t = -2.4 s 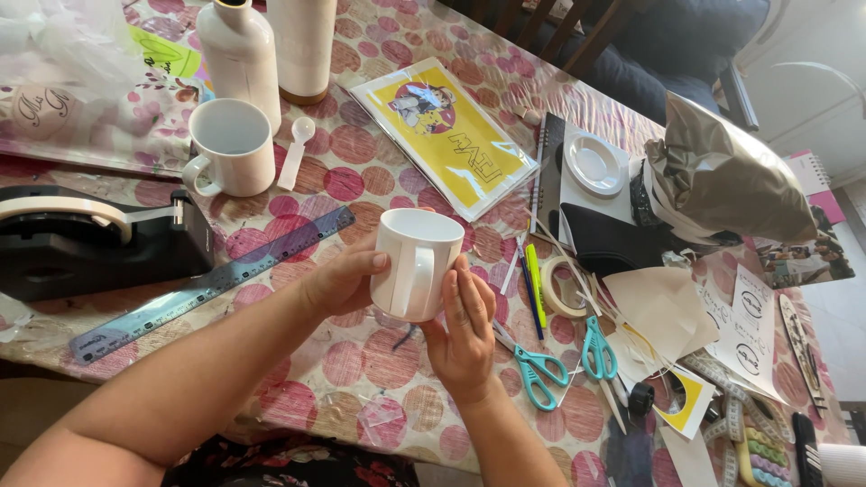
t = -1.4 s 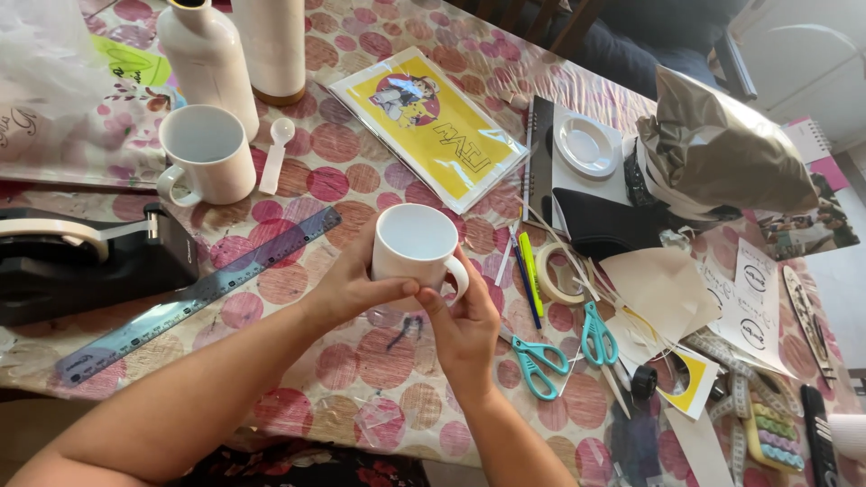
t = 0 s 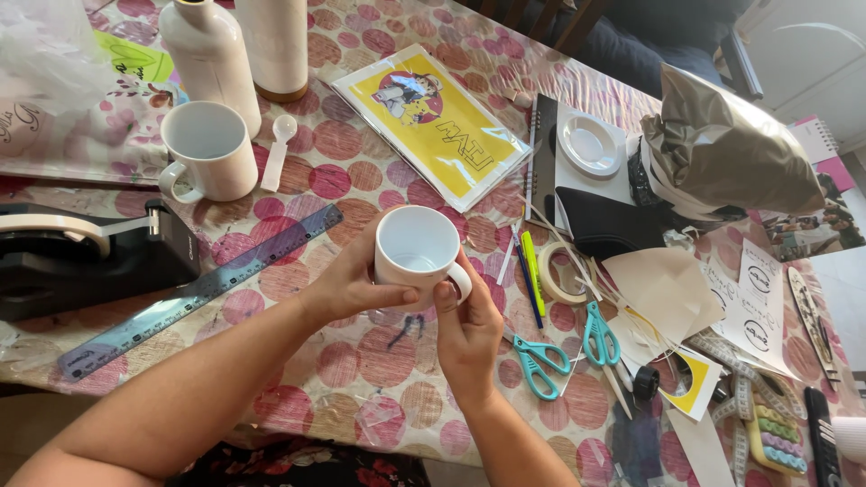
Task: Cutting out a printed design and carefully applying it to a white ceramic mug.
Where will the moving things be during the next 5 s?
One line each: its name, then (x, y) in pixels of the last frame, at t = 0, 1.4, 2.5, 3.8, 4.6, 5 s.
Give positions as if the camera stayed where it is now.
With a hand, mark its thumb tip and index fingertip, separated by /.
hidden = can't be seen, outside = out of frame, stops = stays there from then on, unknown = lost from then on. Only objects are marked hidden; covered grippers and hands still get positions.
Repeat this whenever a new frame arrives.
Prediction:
white ceramic mug: (417, 257) (386, 262) (389, 310) (428, 261) stops
white printed transfer paper strip: (395, 277) (355, 264) (373, 297) (425, 283) stops
left hand: (416, 301)/(409, 207) (364, 255)/(403, 242) (398, 276)/(437, 300) (421, 290)/(413, 221) stops
right hand: (443, 288)/(460, 253) (383, 317)/(419, 276) (426, 323)/(427, 322) (454, 287)/(454, 265) stops

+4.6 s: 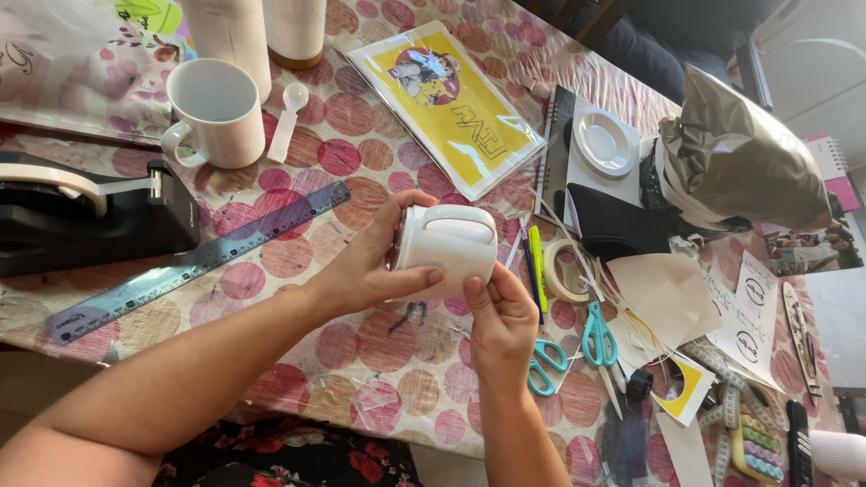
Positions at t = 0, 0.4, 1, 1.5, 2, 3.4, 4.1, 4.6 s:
white ceramic mug: (448, 249) (448, 247) (447, 245) (443, 248) (441, 248) outside (285, 172) (318, 191)
white printed transfer paper strip: (445, 275) (446, 272) (446, 271) (443, 272) (440, 281) (132, 56) (290, 209) (318, 227)
left hand: (442, 281)/(437, 208) (443, 280)/(437, 204) (442, 282)/(436, 204) (445, 289)/(433, 203) (434, 292)/(425, 202) outside (324, 236)/(247, 114) (348, 246)/(282, 130)
right hand: (473, 279)/(474, 255) (475, 276)/(476, 252) (475, 275)/(476, 251) (466, 278)/(470, 255) (474, 301)/(478, 263) (216, 191)/(224, 194) (324, 212)/(329, 202) (339, 218)/(352, 217)

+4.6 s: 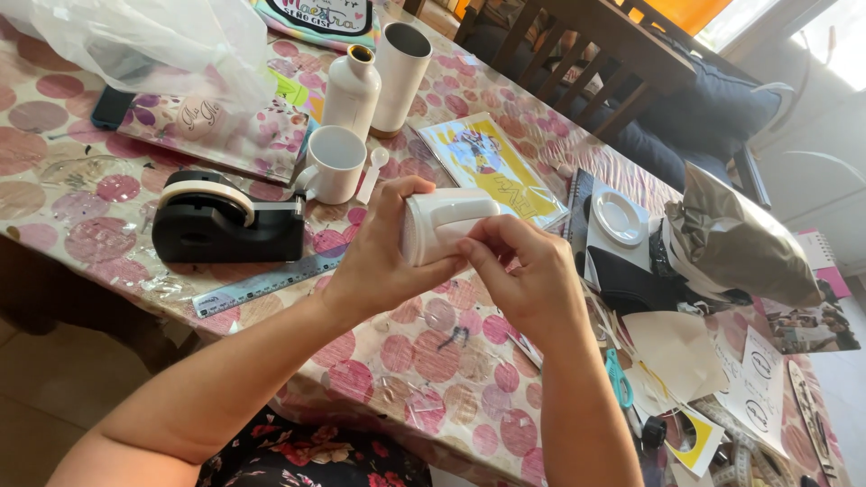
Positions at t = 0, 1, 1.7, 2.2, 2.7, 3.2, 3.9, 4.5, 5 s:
white ceramic mug: (449, 226) (456, 223) (457, 242) (456, 243) (449, 249) (452, 251) (451, 255) (456, 257) (452, 263)
white printed transfer paper strip: (445, 249) (440, 275) (457, 257) (455, 256) (446, 269) (448, 268) (451, 269) (452, 267) (454, 258)
left hand: (463, 264)/(429, 186) (462, 257)/(437, 180) (447, 280)/(438, 194) (449, 276)/(440, 191) (444, 289)/(440, 213) (450, 291)/(438, 213) (440, 294)/(447, 215) (453, 251)/(444, 218) (455, 239)/(444, 229)
right hand: (463, 243)/(471, 244) (487, 263)/(499, 225) (477, 252)/(475, 244) (465, 275)/(469, 256) (467, 276)/(467, 257) (470, 276)/(467, 260) (467, 276)/(464, 268) (462, 269)/(465, 258) (464, 266)/(469, 254)

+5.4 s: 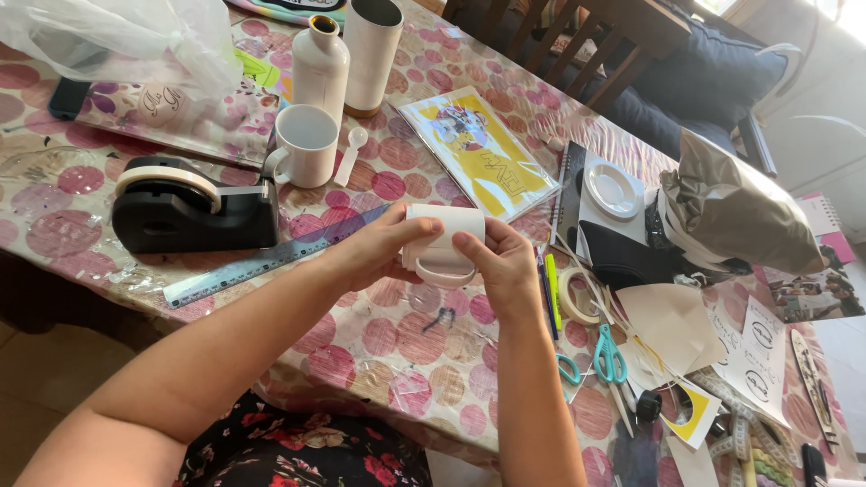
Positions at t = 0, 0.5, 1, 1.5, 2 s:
white ceramic mug: (444, 243) (434, 238) (427, 228) stops
white printed transfer paper strip: (447, 226) (416, 226) (408, 217) stops
left hand: (441, 222)/(429, 216) (406, 224)/(428, 236) (398, 219)/(428, 224) (403, 220)/(429, 217) (405, 229)/(431, 212)
right hand: (454, 236)/(461, 220) (518, 195)/(522, 185) (453, 240)/(479, 213) stops

